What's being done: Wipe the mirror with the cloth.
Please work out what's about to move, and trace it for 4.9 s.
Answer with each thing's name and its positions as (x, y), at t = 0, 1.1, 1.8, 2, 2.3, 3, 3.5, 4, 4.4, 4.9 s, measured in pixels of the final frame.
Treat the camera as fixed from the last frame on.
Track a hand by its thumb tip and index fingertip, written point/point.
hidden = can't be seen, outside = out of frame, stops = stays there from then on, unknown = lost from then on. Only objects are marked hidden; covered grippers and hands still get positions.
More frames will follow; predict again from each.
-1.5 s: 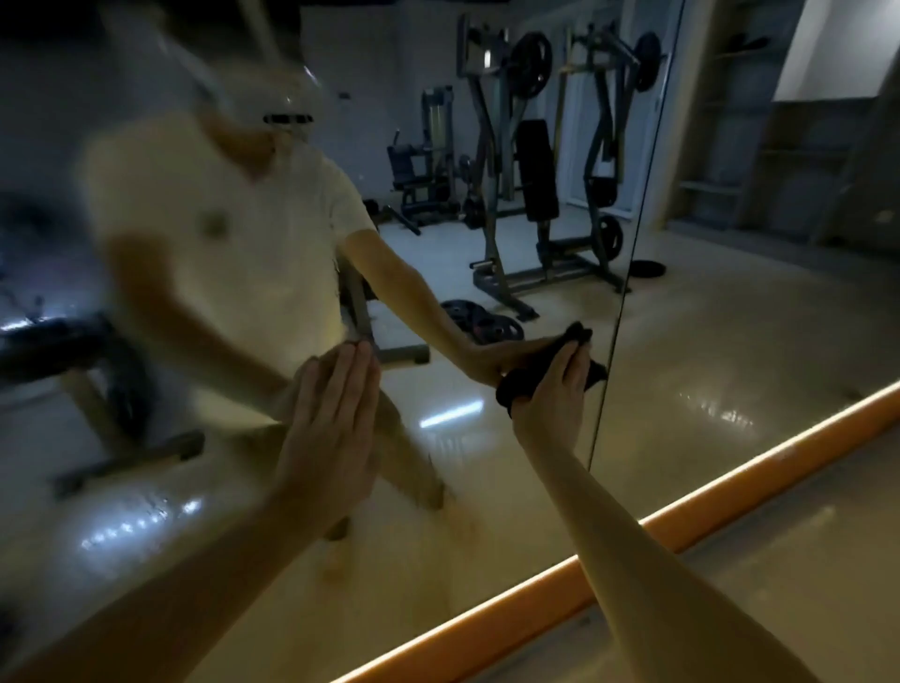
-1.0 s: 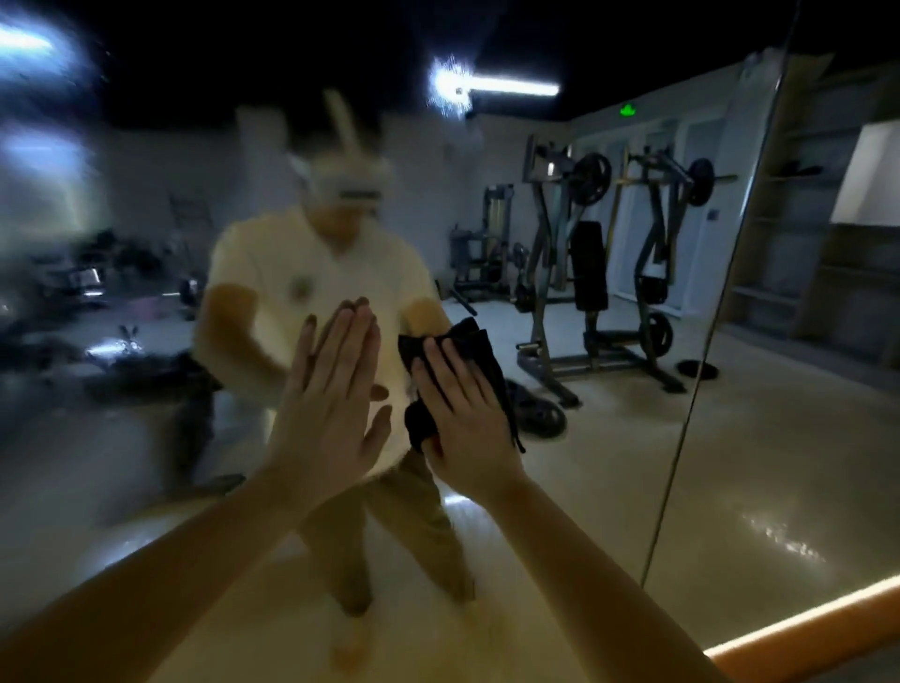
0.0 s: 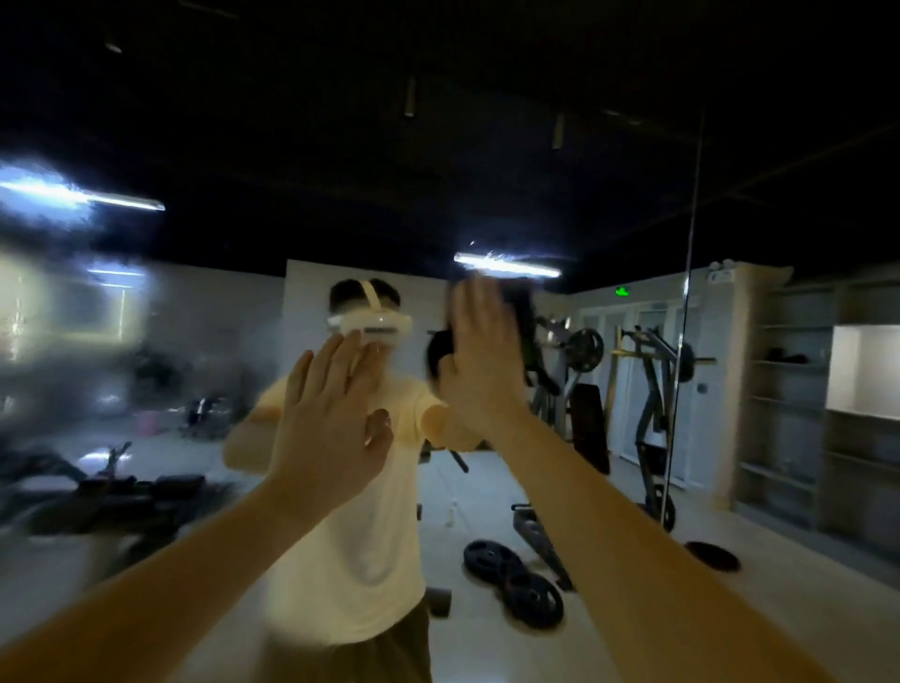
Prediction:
black cleaning cloth: (485, 335) (464, 347) (514, 379) (526, 382) (503, 345) (499, 310) (431, 274) (390, 286) (456, 318) (257, 314)
left hand: (378, 416)/(372, 349) (453, 343)/(441, 345) (500, 336)/(488, 327) (549, 325)/(532, 332) (496, 315)/(505, 308) (490, 281)/(469, 276) (280, 284)/(256, 222) (274, 315)/(227, 242) (273, 317)/(229, 241) (190, 373)/(164, 304)
right hand: (448, 350)/(461, 278) (461, 356)/(457, 305) (539, 319)/(526, 328) (543, 297)/(524, 312) (544, 332)/(538, 295) (521, 275)/(522, 256) (412, 275)/(441, 229) (371, 296)/(401, 241) (438, 320)/(484, 280) (223, 327)/(262, 263)

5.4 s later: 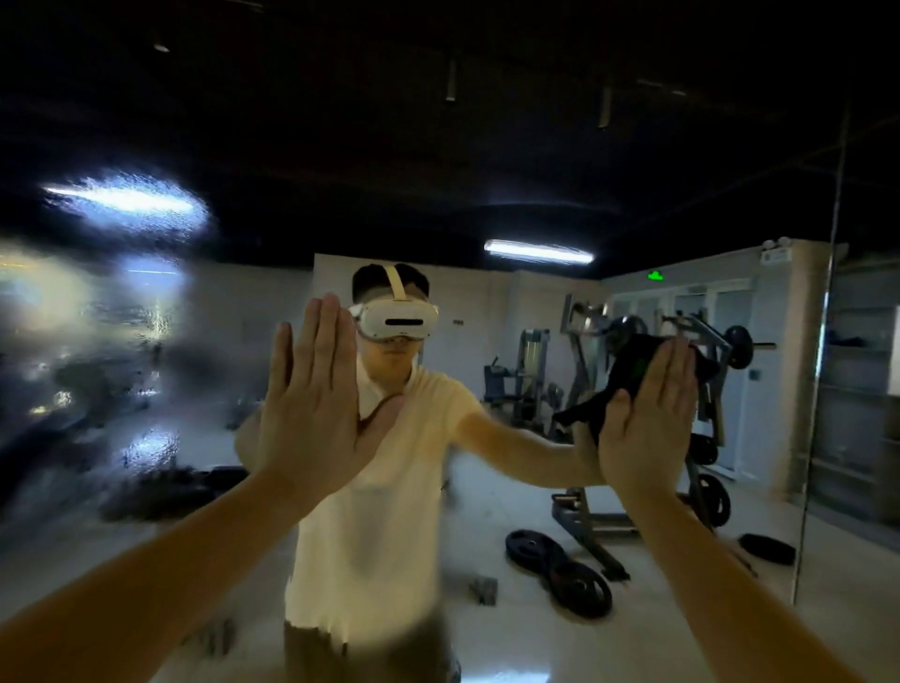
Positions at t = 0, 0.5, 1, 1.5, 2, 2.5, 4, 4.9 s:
black cleaning cloth: (640, 383) (360, 381) (534, 421) (449, 492) (345, 529) (599, 581) outside outside
left hand: (397, 388)/(339, 310) (285, 422)/(271, 348) (360, 476)/(307, 403) (338, 482)/(298, 408) (283, 589)/(258, 517) (330, 583)/(276, 515) outside/(254, 618) outside/(254, 625)
right hand: (630, 385)/(671, 348) (325, 405)/(352, 335) (514, 444)/(541, 378) (418, 511)/(461, 456) (325, 568)/(331, 496) (576, 594)/(624, 557) outside/(434, 671) outside

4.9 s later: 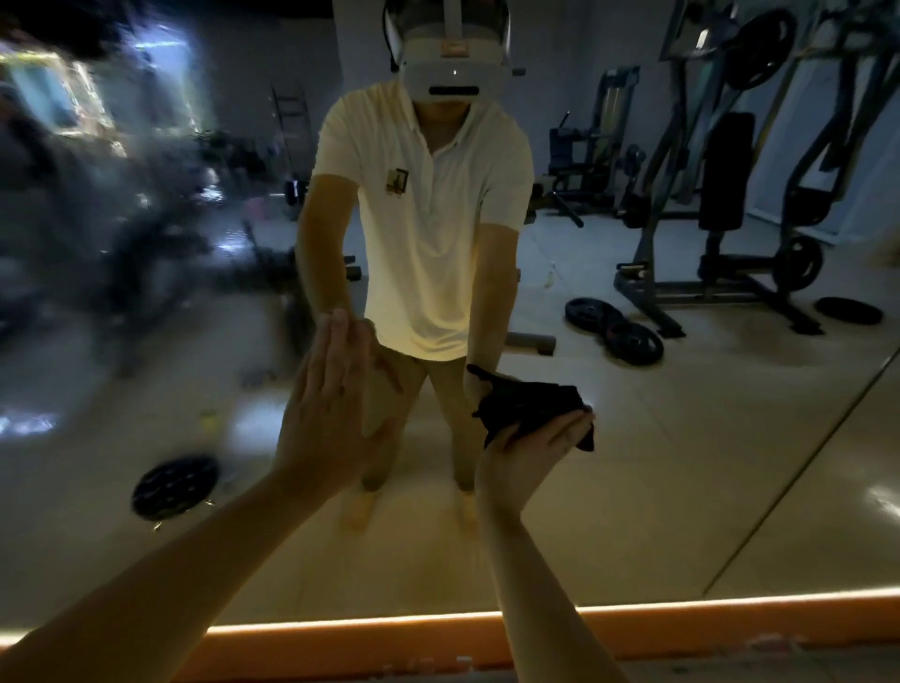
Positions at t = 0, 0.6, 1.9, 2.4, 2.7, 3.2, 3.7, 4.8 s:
black cleaning cloth: (532, 411) (434, 307) outside outside outside outside outside (440, 122)
left hand: (400, 406)/(354, 322) (240, 296)/(201, 199) outside outside outside outside (99, 41)/outside (110, 163)/(9, 76)
right hand: (523, 427)/(579, 409) (422, 321)/(483, 279) outside outside outside outside outside (418, 140)/(461, 52)

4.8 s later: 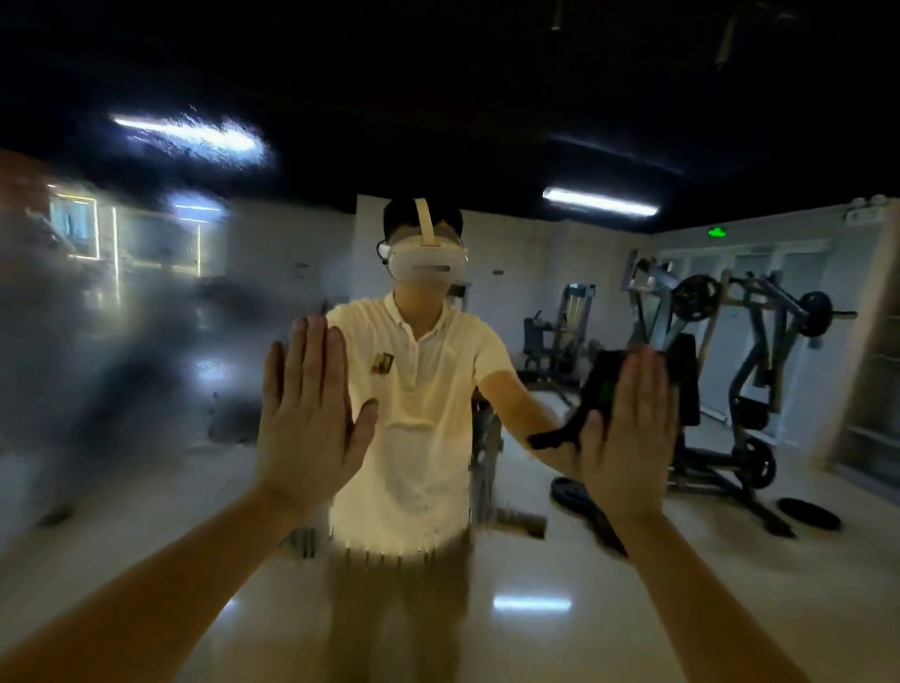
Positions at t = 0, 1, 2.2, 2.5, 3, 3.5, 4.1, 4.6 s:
black cleaning cloth: (619, 394) (436, 486) (462, 605) (450, 611) (327, 435) (356, 289) (466, 248) (322, 175)
left hand: (373, 393)/(326, 329) (306, 489)/(287, 425) (297, 621)/(254, 516) (291, 608)/(253, 513) (200, 452)/(178, 371) (221, 432)/(178, 330) (207, 436)/(175, 335) (100, 305)/(47, 222)
right hand: (599, 402)/(638, 356) (424, 510)/(436, 450) (453, 614)/(489, 573) (437, 605)/(486, 573) (310, 445)/(344, 389) (336, 301)/(394, 252) (450, 265)/(484, 195) (297, 189)/(339, 117)

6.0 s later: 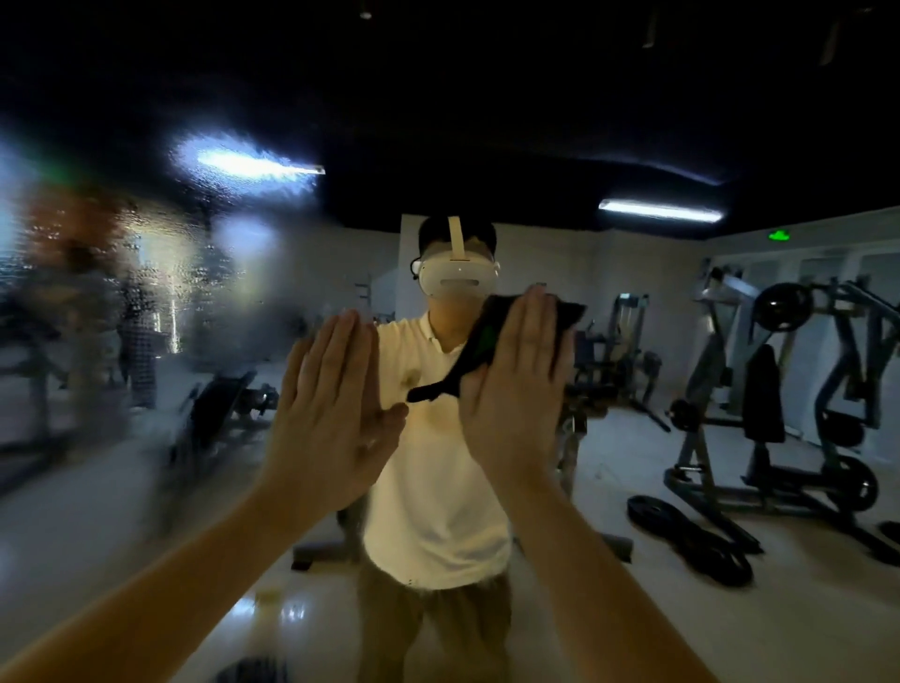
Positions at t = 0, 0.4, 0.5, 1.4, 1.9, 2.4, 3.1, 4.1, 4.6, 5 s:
black cleaning cloth: (506, 341) (406, 426) (463, 425) (416, 480) (549, 561) (582, 585) (529, 642) (392, 522) (322, 551) (377, 309)
left hand: (398, 403)/(357, 328) (359, 471)/(331, 399) (380, 479)/(341, 409) (328, 529)/(317, 443) (376, 562)/(343, 484) (360, 574)/(341, 486) (348, 622)/(323, 535) (260, 570)/(254, 488) (260, 485)/(220, 403) (257, 494)/(220, 406)
right hand: (482, 358)/(526, 299) (387, 449)/(394, 384) (447, 443)/(464, 378) (391, 489)/(432, 441) (544, 568)/(579, 524) (592, 607)/(592, 599) (528, 658)/(533, 638) (389, 535)/(398, 506) (319, 610)/(307, 564) (385, 338)/(380, 294)

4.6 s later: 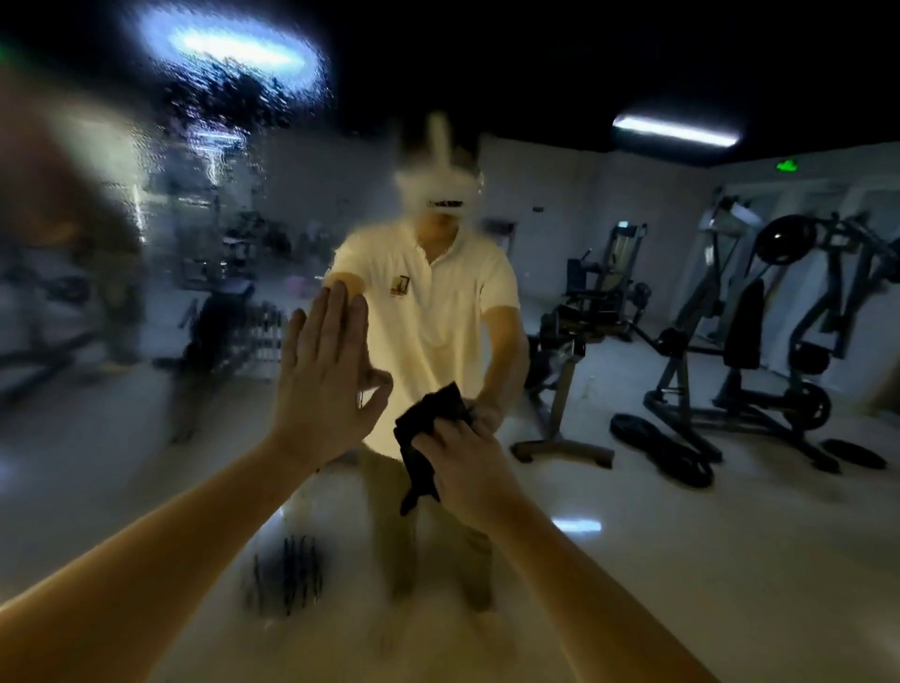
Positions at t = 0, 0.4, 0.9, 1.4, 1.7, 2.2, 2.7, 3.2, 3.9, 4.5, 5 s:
black cleaning cloth: (432, 434) (504, 212) (508, 242) (459, 184) (613, 152) (412, 74) (453, 128) (242, 121) (440, 289) (234, 392) (453, 406)
left hand: (387, 374)/(351, 299) (385, 382)/(349, 302) (374, 345)/(349, 280) (367, 200)/(303, 123) (372, 209)/(306, 121) (310, 204)/(278, 113) (261, 218)/(201, 121) (172, 240)/(136, 161) (251, 353)/(172, 236) (185, 421)/(145, 338) (245, 441)/(182, 351)
right hand: (433, 479)/(421, 443) (508, 242)/(508, 197) (511, 271)/(509, 223) (464, 212)/(453, 163) (606, 171)/(640, 102) (390, 108)/(409, 12) (448, 153)/(471, 83) (231, 156)/(223, 65) (423, 310)/(462, 269) (219, 428)/(200, 379) (438, 432)/(477, 395)

